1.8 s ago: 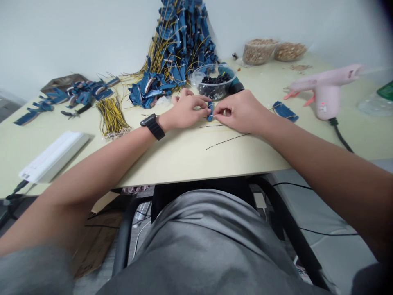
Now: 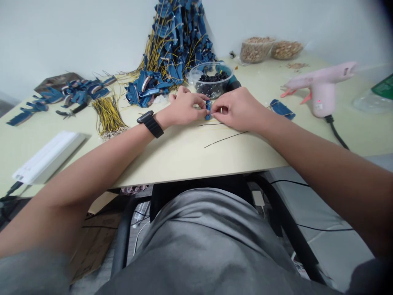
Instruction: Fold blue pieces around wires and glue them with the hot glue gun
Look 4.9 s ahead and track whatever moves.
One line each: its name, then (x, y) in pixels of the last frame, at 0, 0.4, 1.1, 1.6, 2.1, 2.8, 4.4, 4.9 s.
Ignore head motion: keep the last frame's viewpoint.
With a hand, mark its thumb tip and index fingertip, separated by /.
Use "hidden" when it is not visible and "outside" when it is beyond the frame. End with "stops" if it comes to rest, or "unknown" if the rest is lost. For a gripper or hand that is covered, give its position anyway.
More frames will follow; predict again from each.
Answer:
right hand: (211, 113)/(209, 119) (209, 114)/(209, 119) (213, 114)/(210, 115) (213, 114)/(210, 116) (215, 113)/(211, 115) (210, 115)/(212, 116) (206, 110)/(213, 110) (212, 104)/(216, 106)

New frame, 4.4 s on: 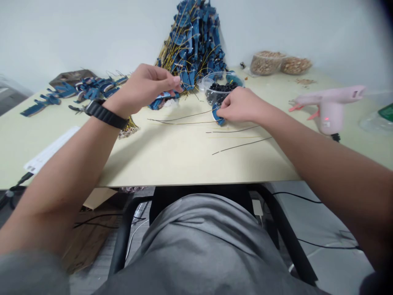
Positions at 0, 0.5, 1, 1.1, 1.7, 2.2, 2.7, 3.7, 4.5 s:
blue piece with wires: (217, 115) (220, 112) (201, 116) (197, 115) (191, 116) (192, 117) (192, 115) (189, 110) (190, 110)
pink hot glue gun: (330, 104) (330, 104) (330, 104) (330, 104) (330, 104) (330, 104) (330, 104) (283, 63) (243, 94)
right hand: (214, 117)/(221, 118) (222, 112)/(226, 115) (202, 117)/(210, 119) (196, 115)/(205, 118) (189, 111)/(195, 117) (209, 106)/(210, 108) (224, 129)/(235, 120) (244, 98)/(244, 98) (223, 116)/(228, 115)

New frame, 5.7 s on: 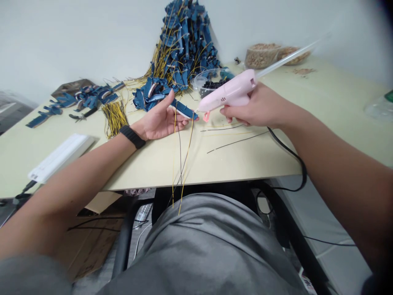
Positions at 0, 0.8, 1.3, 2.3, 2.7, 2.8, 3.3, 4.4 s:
left hand: (166, 84)/(188, 116) (166, 83)/(187, 117) (173, 85)/(186, 118) (176, 85)/(188, 118) (170, 84)/(187, 119) (170, 84)/(187, 119) (176, 85)/(189, 118) (183, 93)/(186, 119)

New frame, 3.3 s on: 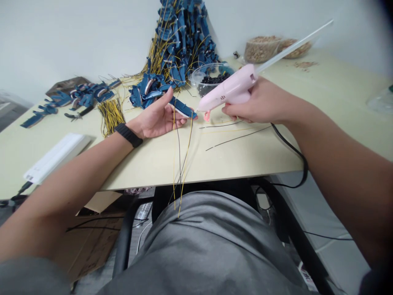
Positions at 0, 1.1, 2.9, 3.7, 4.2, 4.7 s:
pink hot glue gun: (234, 87) (232, 87) (315, 34) (280, 60) stops
left hand: (173, 80)/(187, 115) (181, 89)/(184, 116) (186, 92)/(191, 115) (175, 85)/(192, 114) (169, 83)/(188, 114) (172, 85)/(186, 115)
right hand: (226, 115)/(230, 108) (217, 117)/(230, 109) (276, 64)/(285, 71) (333, 109)/(349, 106) (331, 105)/(318, 109) (296, 108)/(300, 113)

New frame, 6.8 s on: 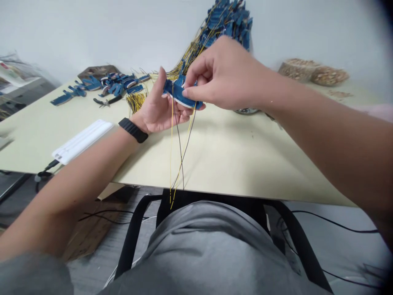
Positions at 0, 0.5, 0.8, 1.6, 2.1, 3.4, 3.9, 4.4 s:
blue piece with wires: (182, 95) (170, 69) (179, 44) (251, 87) (292, 118) (301, 137) stops
left hand: (160, 67)/(202, 95) outside/(189, 80) outside/(196, 42) (251, 51)/(226, 85) (302, 133)/(291, 110) (304, 154)/(296, 136) (306, 155)/(296, 136) (307, 155)/(296, 136)
right hand: (187, 91)/(188, 101) (189, 62)/(174, 66) unknown

